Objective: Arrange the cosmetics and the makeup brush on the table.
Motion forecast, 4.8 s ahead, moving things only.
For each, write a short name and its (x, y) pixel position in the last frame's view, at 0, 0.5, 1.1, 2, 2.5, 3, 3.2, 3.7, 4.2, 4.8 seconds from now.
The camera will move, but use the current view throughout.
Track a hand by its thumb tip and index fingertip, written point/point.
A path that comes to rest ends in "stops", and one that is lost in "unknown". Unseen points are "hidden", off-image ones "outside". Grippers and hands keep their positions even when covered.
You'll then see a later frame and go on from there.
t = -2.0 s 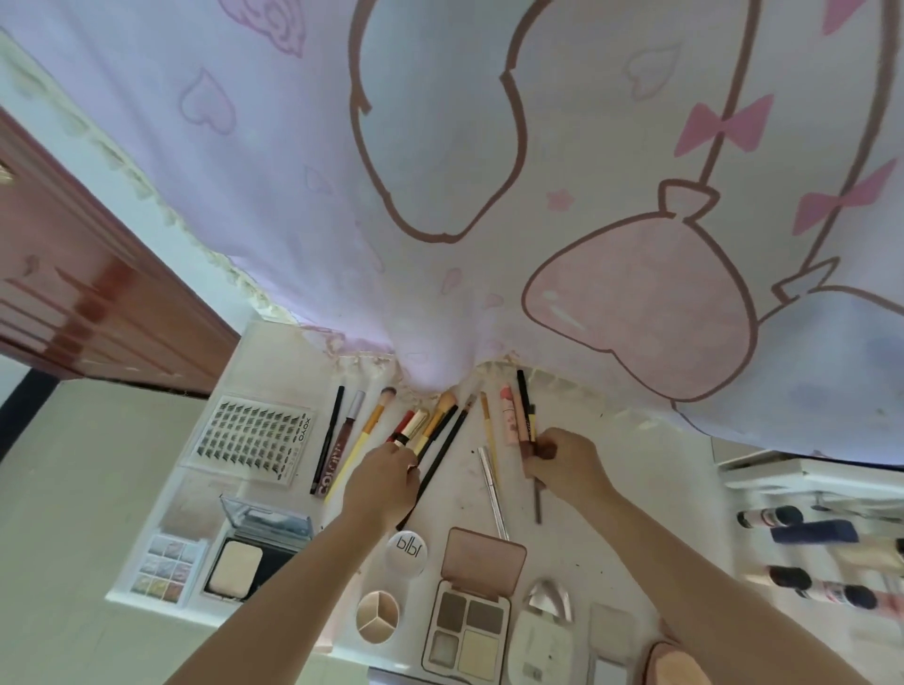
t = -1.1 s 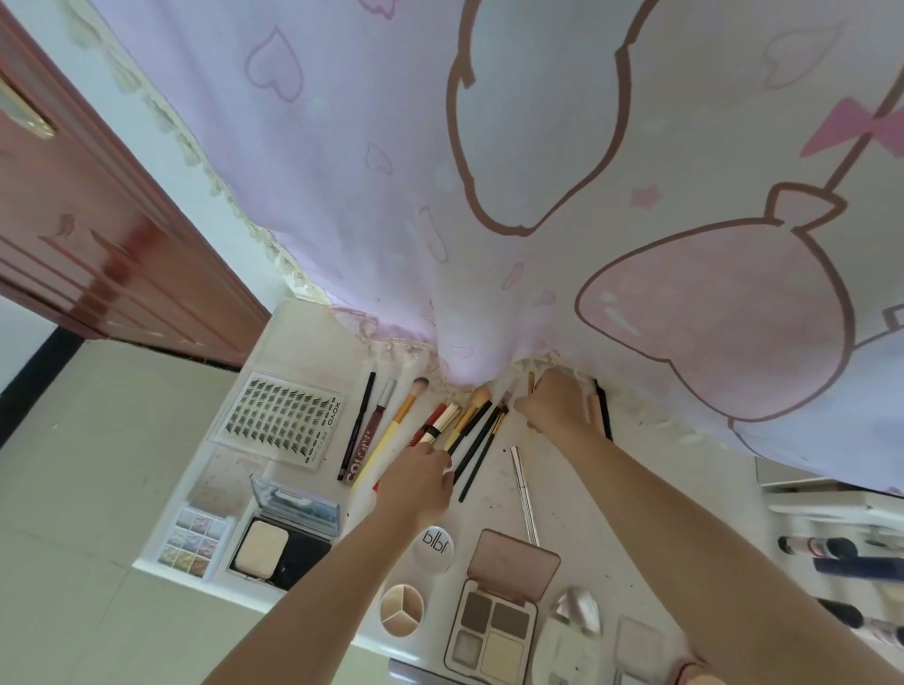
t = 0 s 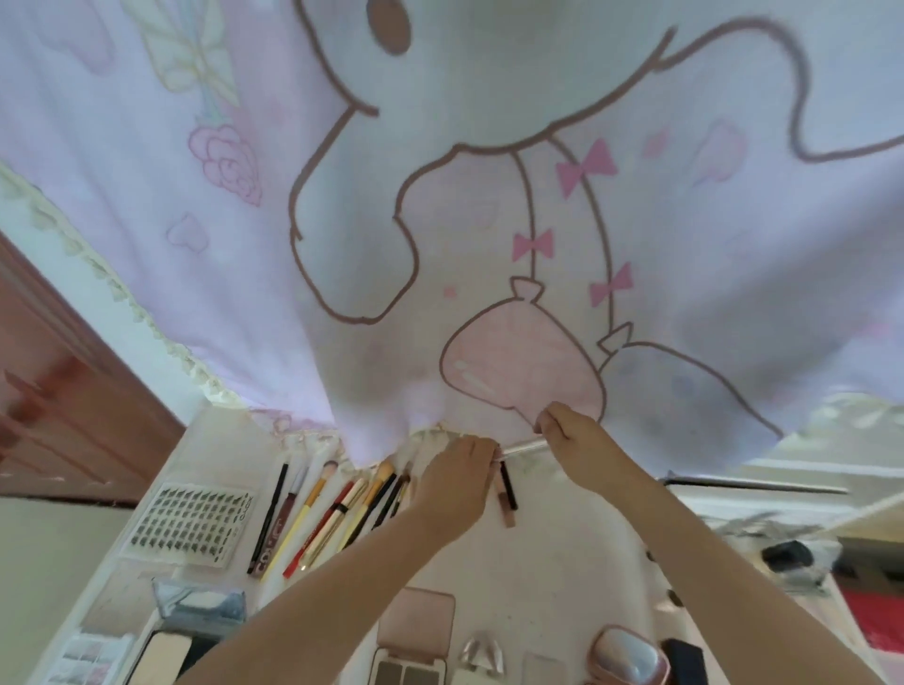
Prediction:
slim white cosmetic pen: (520, 448) (617, 393) (638, 390) (670, 436) (633, 527) (638, 529) (638, 531) (628, 535) (638, 535) (638, 535)
brown and peach lip gloss tube: (504, 501) (504, 501) (504, 501) (504, 501) (504, 501) (504, 501) (504, 501) (504, 501) (495, 478) (523, 498)
left hand: (498, 450)/(494, 441) (591, 392)/(585, 400) (599, 373)/(589, 370) (638, 424)/(631, 425) (571, 518)/(558, 470) (509, 497)/(506, 464) (506, 500)/(503, 468) (476, 501)/(474, 479) (428, 538)/(440, 511) (468, 506)/(468, 460)
right hand: (542, 412)/(540, 429) (644, 363)/(647, 400) (640, 384)/(647, 358) (709, 427)/(721, 438) (651, 502)/(647, 501) (661, 501)/(658, 503) (653, 510)/(654, 507) (621, 506)/(622, 483) (498, 506)/(510, 498) (549, 492)/(544, 504)

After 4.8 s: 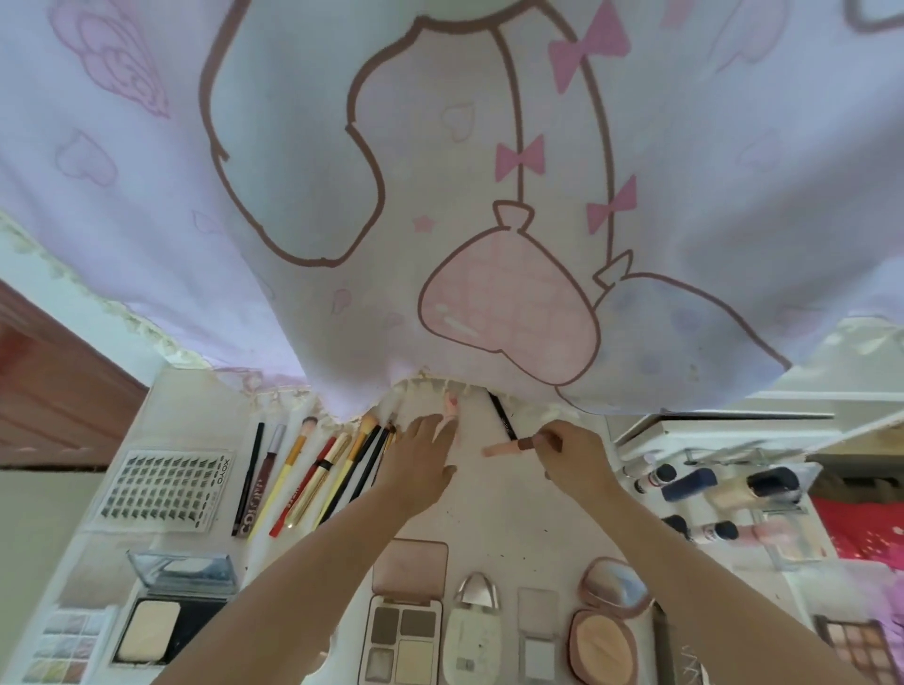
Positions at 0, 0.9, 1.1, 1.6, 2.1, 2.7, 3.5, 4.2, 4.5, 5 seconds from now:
brown and peach lip gloss tube: (514, 446) (712, 358) (673, 329) (669, 324) (667, 337) (648, 363) (658, 499) (668, 514) (661, 515) (648, 518)
left hand: (456, 455)/(455, 408) (631, 359)/(633, 386) (615, 322)/(605, 334) (630, 315)/(596, 322) (622, 326)/(590, 327) (597, 356)/(577, 355) (518, 493)/(509, 465) (506, 514)/(503, 478) (480, 476)/(476, 453) (438, 458)/(438, 432)
right hand: (540, 436)/(535, 449) (715, 297)/(741, 346) (664, 294)/(693, 342) (658, 323)/(669, 320) (660, 337)/(670, 299) (646, 363)/(646, 345) (660, 477)/(671, 491) (655, 506)/(652, 482) (562, 448)/(564, 435) (525, 447)/(525, 450)

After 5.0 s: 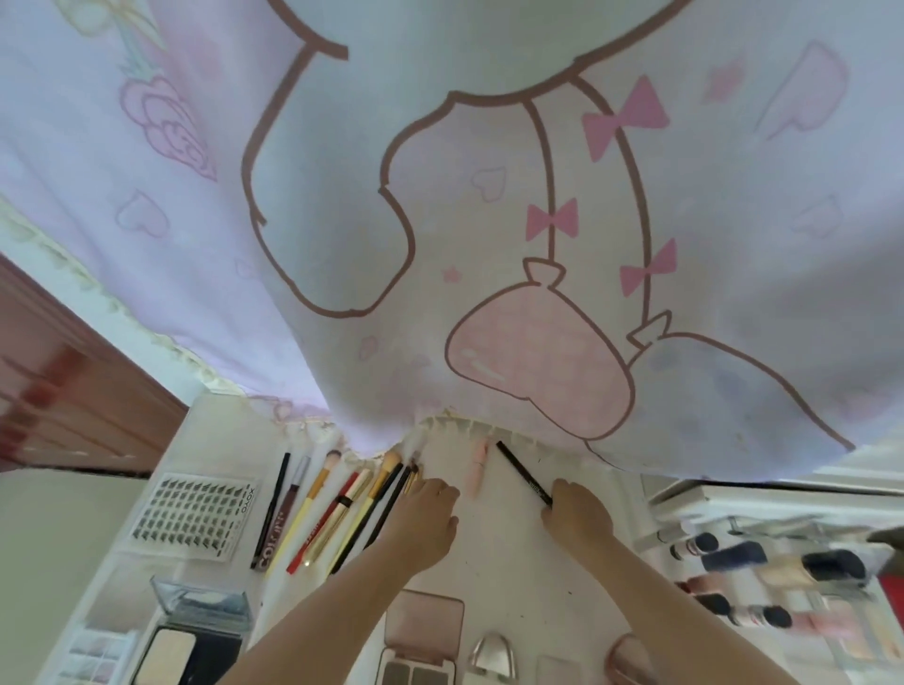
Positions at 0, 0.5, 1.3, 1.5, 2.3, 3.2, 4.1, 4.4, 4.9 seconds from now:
black makeup pencil: (527, 475) (583, 506) (518, 523) (479, 529) (419, 492) (440, 501) (433, 526) stops
pink cosmetic tube: (477, 466) (477, 466) (477, 466) (477, 466) (477, 466) hidden (487, 479) (511, 464) (630, 457)
left hand: (458, 507)/(460, 477) (554, 497)/(559, 480) (510, 513)/(511, 495) (441, 533)/(463, 505) (418, 478)/(431, 481) (442, 509)/(433, 502) (417, 486)/(411, 467) (491, 456)/(491, 460) (595, 442)/(580, 475)
right hand: (551, 499)/(551, 502) (601, 498)/(601, 519) (539, 493)/(557, 534) (518, 502)/(516, 528) (510, 513)/(506, 530) (455, 465)/(447, 474) (498, 481)/(497, 488) (535, 465)/(548, 470) (664, 415)/(663, 444)

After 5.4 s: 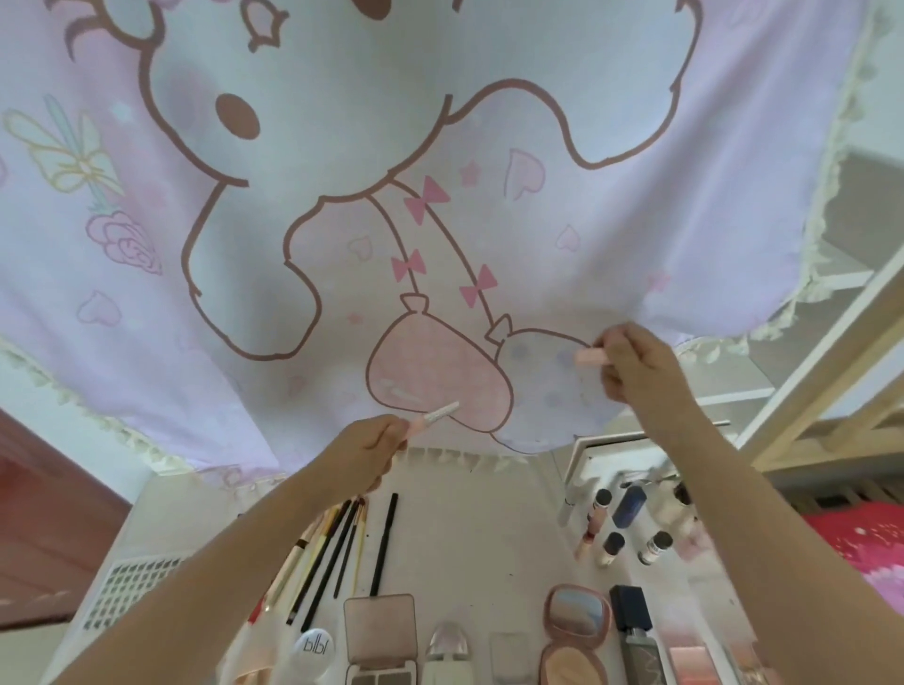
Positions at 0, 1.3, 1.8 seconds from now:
pink cosmetic tube: (424, 421) (531, 516) (547, 534)
left hand: (406, 420)/(403, 452) (535, 530)/(538, 522) (546, 549)/(552, 544)
right hand: (611, 333)/(600, 351) (544, 499)/(547, 490) (565, 516)/(557, 505)

